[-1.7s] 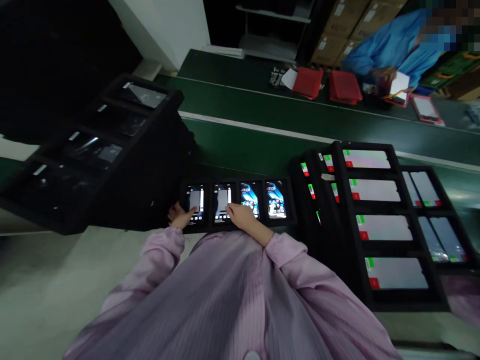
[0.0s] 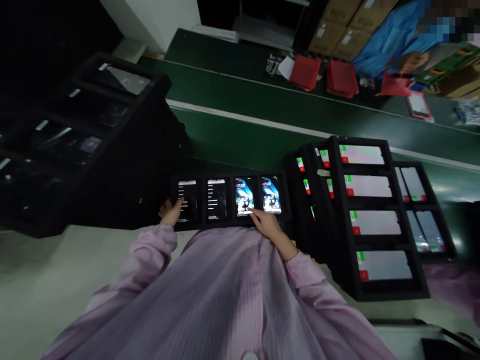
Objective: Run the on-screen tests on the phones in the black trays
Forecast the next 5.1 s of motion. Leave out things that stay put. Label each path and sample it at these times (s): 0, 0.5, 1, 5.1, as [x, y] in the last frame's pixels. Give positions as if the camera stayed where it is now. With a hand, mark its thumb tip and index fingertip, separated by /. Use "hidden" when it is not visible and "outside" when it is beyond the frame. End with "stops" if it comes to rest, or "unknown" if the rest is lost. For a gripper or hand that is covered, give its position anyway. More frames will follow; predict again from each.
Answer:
right hand: [249, 214]/[244, 208] [241, 207]/[238, 201] [250, 201]/[246, 200] [272, 201]/[267, 197]

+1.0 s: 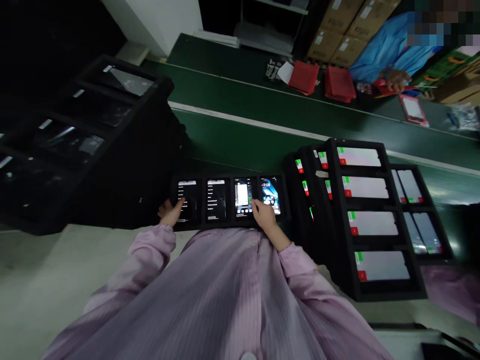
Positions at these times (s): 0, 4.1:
right hand: [249, 202]/[245, 201] [271, 202]/[266, 198]

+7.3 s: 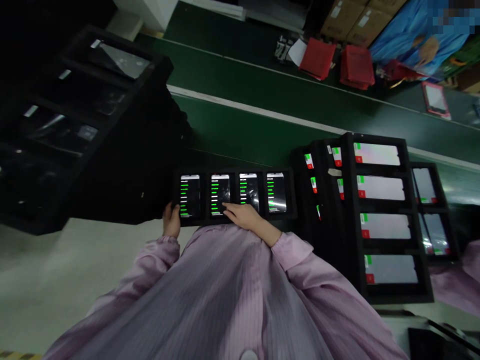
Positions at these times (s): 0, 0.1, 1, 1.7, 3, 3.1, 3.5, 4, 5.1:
left hand: [173, 203]/[173, 199] [173, 203]/[173, 199] [177, 186]/[172, 189] [173, 190]/[172, 192] unknown
right hand: [222, 212]/[218, 209] [222, 211]/[218, 209] [244, 193]/[239, 186] [271, 193]/[265, 187] [247, 215]/[242, 207] [243, 214]/[239, 207] [214, 218]/[211, 212] [231, 229]/[223, 224] [230, 216]/[226, 218]

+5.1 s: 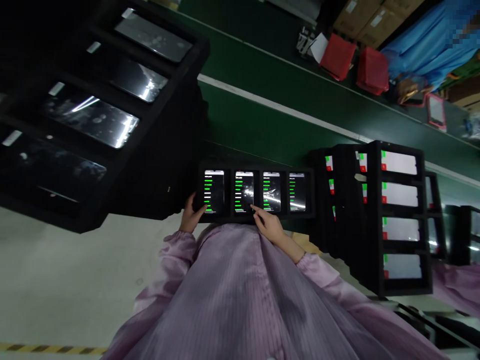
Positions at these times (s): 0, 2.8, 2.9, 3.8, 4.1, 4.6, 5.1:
black foam tray with four phones: [258, 192] hidden [411, 216] stops
black foam tray with four phones: hidden [263, 206] [262, 201] [255, 191] stops
left hand: [203, 202]/[196, 190] [226, 175]/[228, 172] [217, 176]/[217, 173] [224, 183]/[201, 169] stops

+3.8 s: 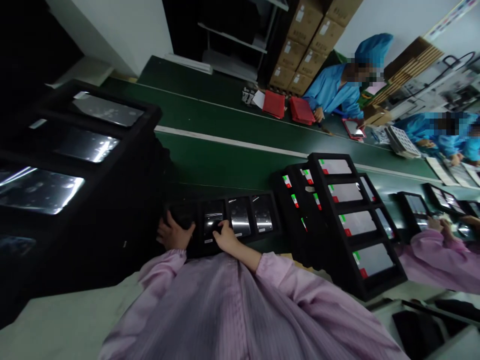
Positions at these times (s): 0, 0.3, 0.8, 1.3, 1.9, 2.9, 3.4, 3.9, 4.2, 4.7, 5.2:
left hand: [192, 220]/[165, 211] [192, 220]/[165, 211] [192, 220]/[166, 208] [192, 219]/[167, 210] [193, 221]/[168, 210] [170, 236]/[158, 230] [171, 239]/[157, 232] unknown
right hand: [212, 232]/[214, 225] [210, 233]/[211, 225] [224, 228]/[222, 222] [242, 218]/[242, 214] [266, 215]/[265, 210] [265, 238]/[264, 233] [260, 230]/[258, 219] [235, 231]/[233, 220] [210, 239]/[208, 232] [224, 244]/[219, 239] [216, 242]/[209, 236]

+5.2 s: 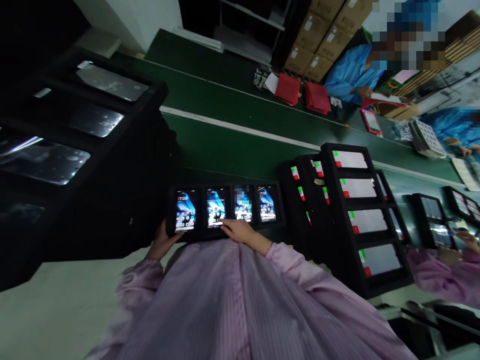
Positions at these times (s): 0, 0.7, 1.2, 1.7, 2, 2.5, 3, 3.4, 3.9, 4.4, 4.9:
left hand: [181, 228]/[168, 216] [183, 222]/[167, 214] [177, 216]/[167, 213] unknown
right hand: [219, 228]/[213, 222] [214, 223]/[210, 213] [218, 215]/[216, 213] [214, 216]/[211, 206] [227, 218]/[222, 210] [248, 227]/[242, 222] [241, 221]/[237, 212] [246, 217]/[241, 212] [242, 216]/[238, 209] [268, 223]/[263, 220] [264, 215]/[260, 209]

